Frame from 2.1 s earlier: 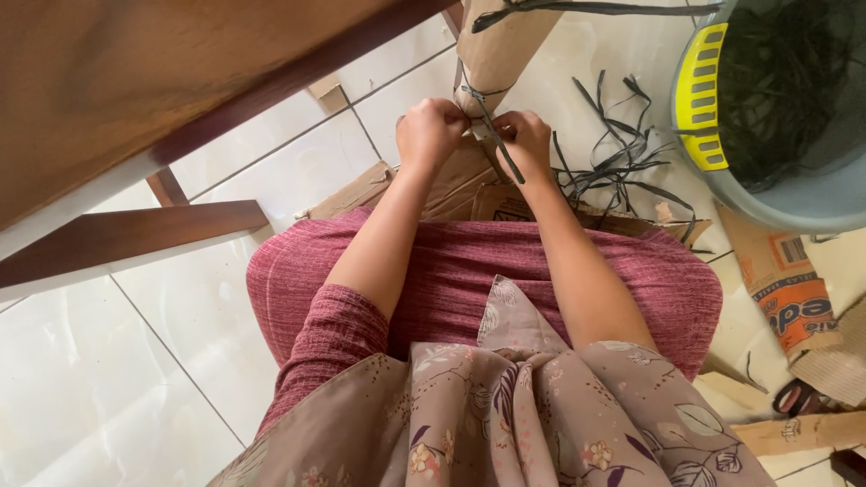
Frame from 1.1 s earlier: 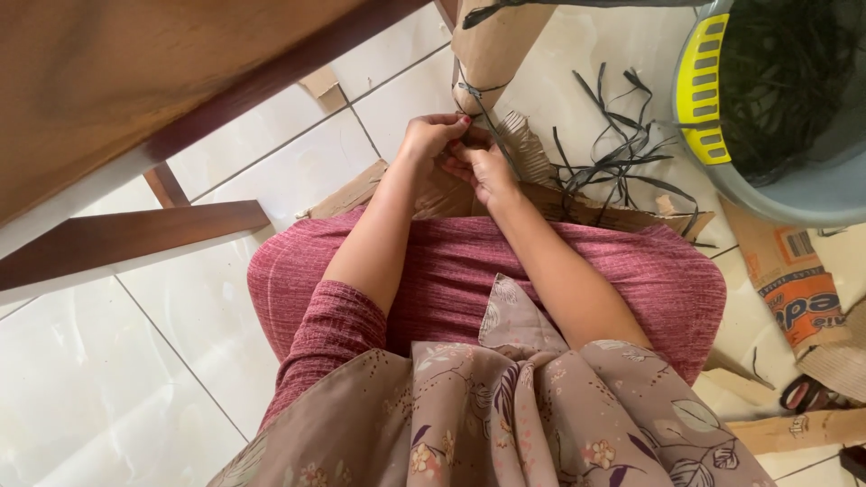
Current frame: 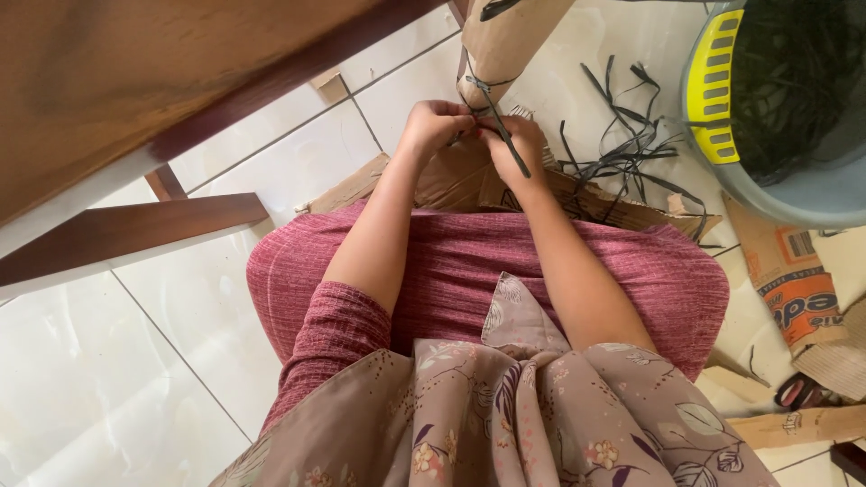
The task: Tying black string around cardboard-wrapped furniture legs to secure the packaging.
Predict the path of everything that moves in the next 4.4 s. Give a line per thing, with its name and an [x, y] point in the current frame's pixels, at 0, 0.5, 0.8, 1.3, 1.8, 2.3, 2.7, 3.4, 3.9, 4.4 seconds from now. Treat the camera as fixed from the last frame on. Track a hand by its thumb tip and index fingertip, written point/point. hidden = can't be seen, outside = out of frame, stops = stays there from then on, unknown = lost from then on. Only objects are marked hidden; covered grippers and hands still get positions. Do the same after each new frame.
left hand: [474, 124]/[469, 116] [475, 126]/[471, 116] [476, 125]/[472, 117] [475, 127]/[470, 118] [473, 119]/[467, 116] [469, 124]/[466, 118] [467, 119]/[457, 111] [462, 108]/[445, 105] [478, 119]/[471, 121] [467, 111]/[470, 124]
right hand: [481, 127]/[478, 121] [480, 118]/[477, 115] [474, 115]/[480, 115] [468, 114]/[476, 118] [475, 123]/[475, 126] [472, 119]/[479, 117] [472, 119]/[473, 124] [482, 109]/[481, 122] [474, 114]/[477, 126] [471, 111]/[474, 123]

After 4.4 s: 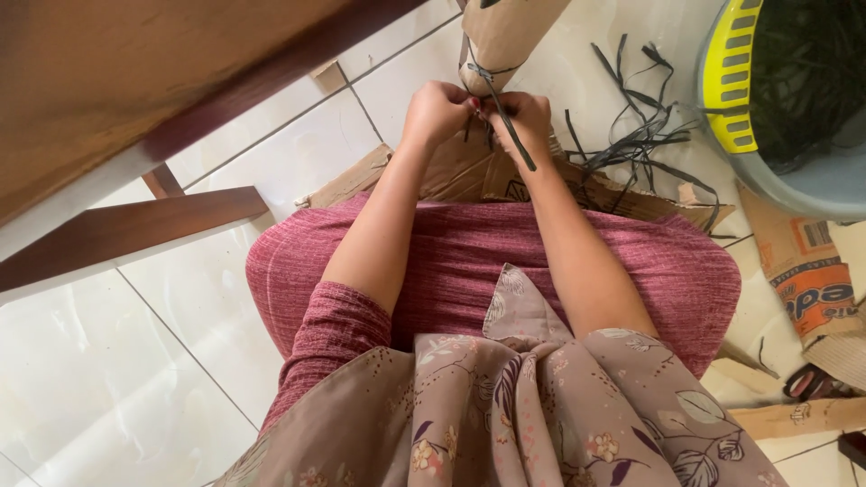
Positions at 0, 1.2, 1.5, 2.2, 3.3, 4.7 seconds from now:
right hand: [475, 101]/[479, 113] [472, 115]/[477, 120] [481, 110]/[476, 116] [481, 108]/[482, 112] [476, 109]/[474, 108] [485, 104]/[499, 119]

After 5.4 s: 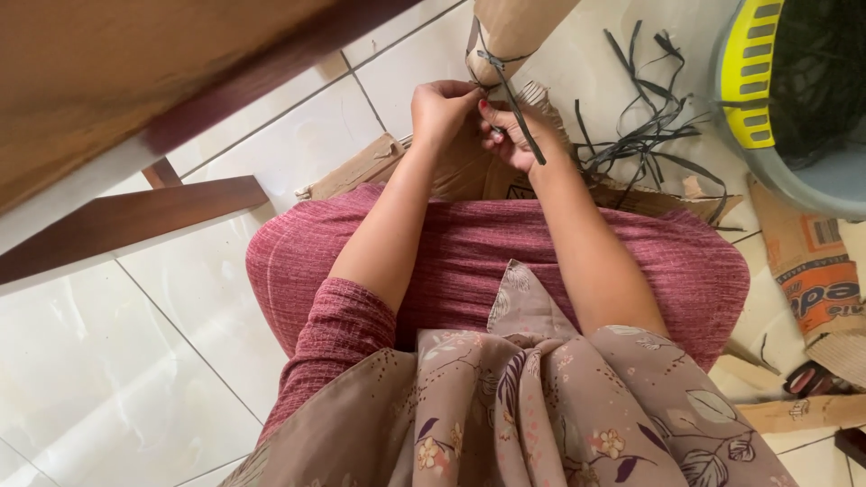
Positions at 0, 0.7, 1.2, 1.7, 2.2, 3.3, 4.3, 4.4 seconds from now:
left hand: [481, 92]/[480, 92] [475, 98]/[479, 95] [477, 97]/[475, 95] [474, 103]/[476, 96] [474, 91]/[477, 96] [468, 77]/[445, 79] [555, 213]/[569, 190] [569, 209]/[587, 194]
right hand: [475, 103]/[482, 103] [494, 101]/[496, 102] [485, 93]/[490, 88] [483, 94]/[498, 91] [484, 98]/[506, 90] [486, 94]/[488, 101] [585, 197]/[590, 182] [612, 169]/[624, 150]

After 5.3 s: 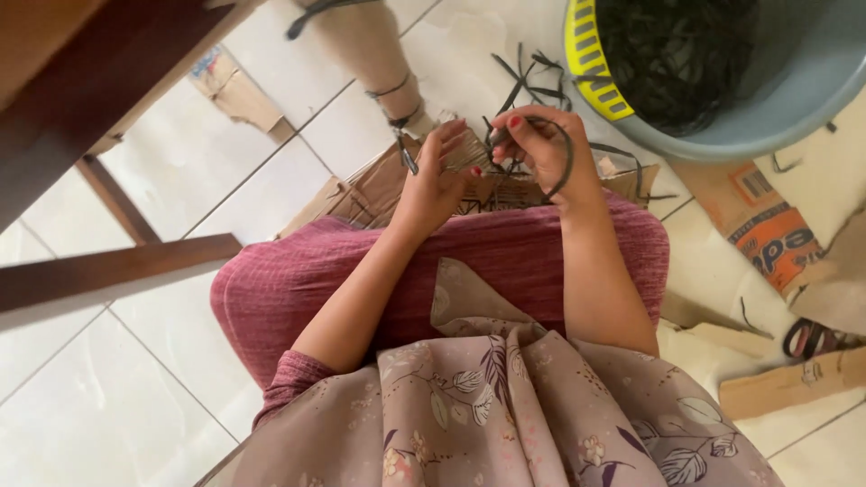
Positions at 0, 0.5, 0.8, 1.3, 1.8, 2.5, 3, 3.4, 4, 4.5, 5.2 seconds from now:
bunch of black strings: [530, 139] [370, 173] [272, 208] [311, 173] [365, 179] [395, 195] [392, 188] stops
orange printed cardboard strip: [754, 216] [754, 216] [754, 216] [754, 216] [754, 216] [754, 216] [754, 216] [754, 216] [747, 208] [721, 253] [655, 224]
left hand: [465, 175]/[463, 122] [333, 205]/[328, 172] [226, 260]/[197, 227] [289, 200]/[273, 165] [330, 215]/[317, 176] [384, 227]/[391, 197] [631, 283]/[661, 297] [679, 307]/[692, 302] [679, 273]/[697, 274] [692, 287]/[707, 295] [622, 304]/[669, 271]
right hand: [504, 114]/[493, 120] [345, 162]/[334, 164] [202, 218]/[201, 219] [246, 182]/[253, 182] [395, 158]/[385, 158] [428, 232]/[424, 206] [604, 270]/[612, 252] [645, 308]/[644, 299] [716, 262]/[763, 240] [690, 308]/[682, 305] [738, 295]/[776, 294]

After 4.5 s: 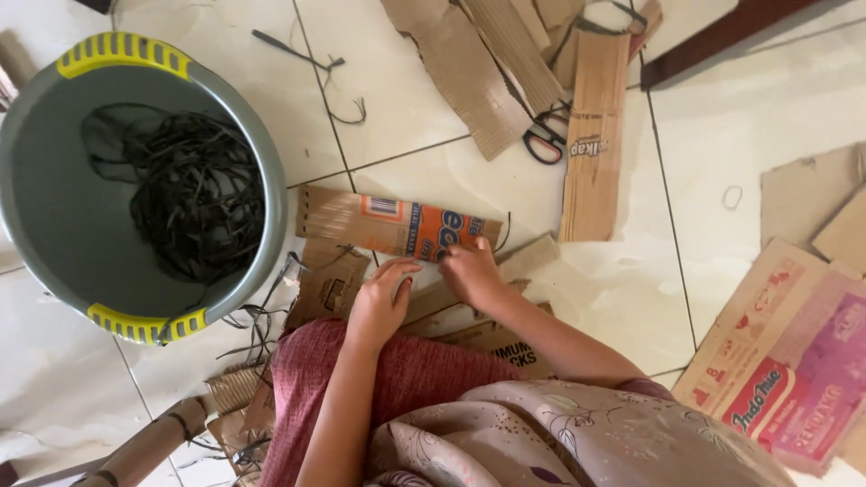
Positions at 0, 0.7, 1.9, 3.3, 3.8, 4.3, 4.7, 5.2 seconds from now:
orange printed cardboard strip: [399, 227] [387, 227] [388, 231] [373, 230] stops
wide torn corrugated cardboard strip: [456, 74] [456, 74] [456, 74] [380, 250] [393, 227] outside outside outside
long plain cardboard strip: [514, 54] [514, 54] [514, 54] [399, 178] [364, 143] [224, 284] [131, 378] [163, 380]
narrow folded cardboard strip: [467, 287] [467, 287] hidden [473, 288] [381, 268] [343, 441] [265, 416] [265, 416]
left hand: [407, 282]/[421, 270] [461, 272]/[441, 224] [467, 246]/[463, 245] [447, 292]/[439, 280] [433, 269]/[431, 257] outside/[228, 474] outside outside
right hand: [444, 269]/[443, 269] [467, 202]/[482, 166] [495, 155]/[520, 113] [488, 288]/[486, 247] [466, 281]/[460, 253] [279, 463]/[259, 437] [214, 430]/[231, 410] outside

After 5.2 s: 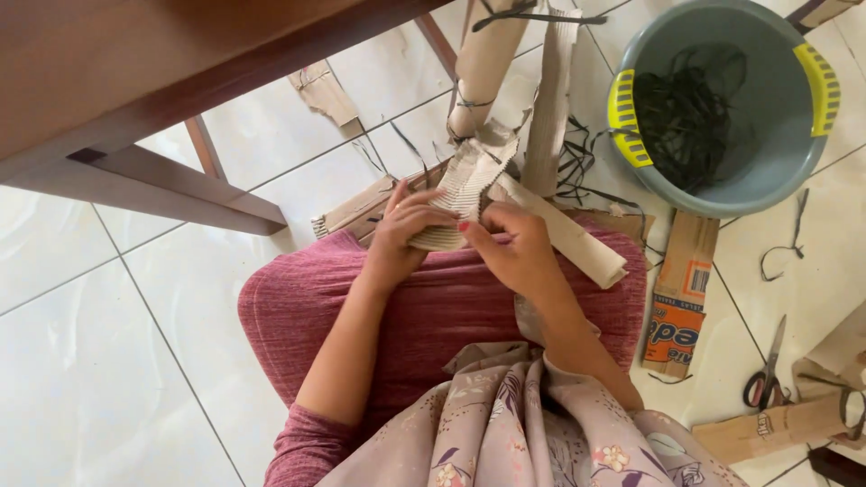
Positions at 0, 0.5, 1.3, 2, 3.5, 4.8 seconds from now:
wide torn corrugated cardboard strip: [463, 183] [292, 221] [217, 198] [210, 193] [297, 158] [293, 160]
left hand: [449, 234]/[457, 227] [232, 251]/[227, 243] [162, 206]/[135, 223] [179, 206]/[158, 224] [287, 170]/[251, 154] [348, 215]/[340, 255]
right hand: [464, 225]/[485, 247] [352, 232]/[350, 226] [289, 239]/[290, 230] [259, 241]/[272, 194] [337, 200]/[355, 159] [411, 146]/[410, 150]

